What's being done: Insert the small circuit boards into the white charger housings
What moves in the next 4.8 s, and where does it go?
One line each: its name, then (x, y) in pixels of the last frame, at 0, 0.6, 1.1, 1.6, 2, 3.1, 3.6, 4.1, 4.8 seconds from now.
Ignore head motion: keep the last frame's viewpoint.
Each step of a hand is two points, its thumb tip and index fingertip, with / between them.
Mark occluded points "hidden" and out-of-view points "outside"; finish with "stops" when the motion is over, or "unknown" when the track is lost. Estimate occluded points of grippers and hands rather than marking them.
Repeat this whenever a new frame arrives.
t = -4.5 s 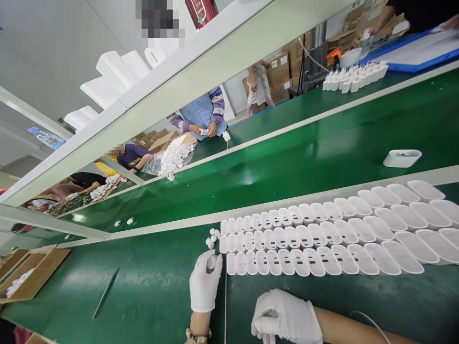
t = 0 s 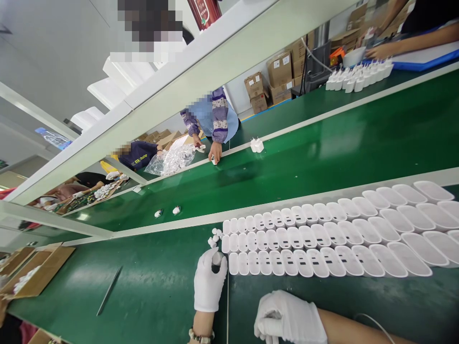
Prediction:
white charger housing: (226, 244) (226, 244) (226, 244) (226, 244) (226, 244) (226, 244) (214, 247) (222, 258) (236, 282)
small circuit board with white pad: (176, 210) (176, 210) (176, 210) (176, 210) (176, 210) (176, 210) (176, 210) (194, 220) (161, 339)
left hand: (222, 259)/(216, 249) (222, 260)/(218, 247) (223, 259)/(217, 248) (220, 259)/(215, 247) (220, 258)/(215, 248) (224, 256)/(228, 249) (207, 256)/(205, 250) (224, 266)/(215, 249) (243, 290)/(229, 267)
right hand: (254, 332)/outside (254, 333)/outside (256, 332)/outside (254, 332)/outside (256, 333)/outside (258, 332)/outside (212, 208)/(221, 209) (219, 201)/(224, 202) (254, 300)/(242, 281)

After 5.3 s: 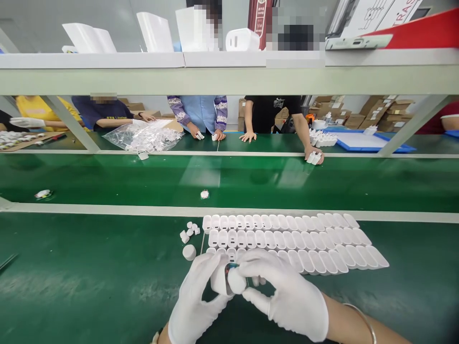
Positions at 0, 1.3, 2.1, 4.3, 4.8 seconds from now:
white charger housing: (220, 279) (222, 279) (227, 293) (429, 190) (429, 190)
white charger housing: (207, 224) (207, 224) (207, 224) (203, 218) (244, 231)
small circuit board with white pad: (235, 279) (235, 277) (229, 295) (430, 186) (430, 186)
small circuit board with white pad: (205, 194) (205, 194) (205, 194) hidden (275, 213)
left hand: (225, 284)/(223, 257) (223, 286)/(223, 258) (233, 300)/(223, 254) (198, 232)/(205, 222) (245, 239)/(238, 212)
right hand: (251, 289)/(247, 295) (254, 295)/(245, 297) (239, 289)/(228, 281) unknown

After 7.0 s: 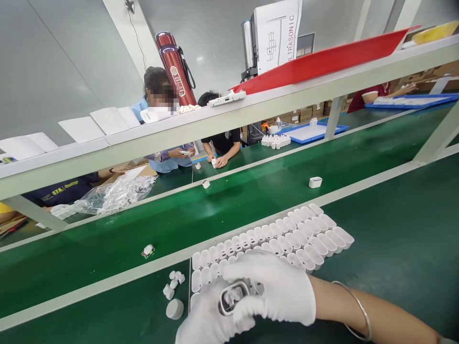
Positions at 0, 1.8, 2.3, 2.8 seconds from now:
white charger housing: (232, 299) (230, 278) (236, 249) (241, 228)
white charger housing: (196, 302) (196, 302) (199, 308) (177, 308)
small circuit board with white pad: (233, 296) (231, 274) (237, 245) (241, 225)
small circuit board with white pad: (148, 250) (148, 250) (148, 250) (176, 250)
right hand: (231, 316)/(229, 289) (234, 278)/(232, 283) (213, 227)/(217, 221) (180, 236)/(185, 235)

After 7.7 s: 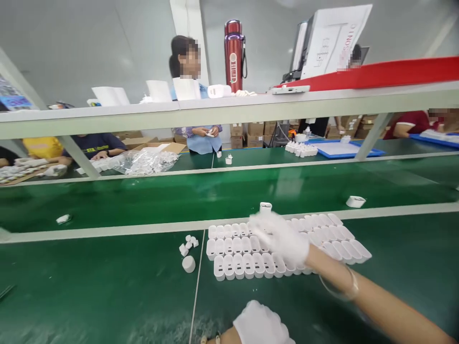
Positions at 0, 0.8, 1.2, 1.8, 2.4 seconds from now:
left hand: (284, 337)/(274, 342) outside (293, 329)/(275, 339) (292, 341)/(286, 335) outside/(292, 337)
right hand: (252, 236)/(256, 239) (276, 325)/(274, 319) (276, 333)/(288, 318) outside/(283, 332) (291, 338)/(288, 325)

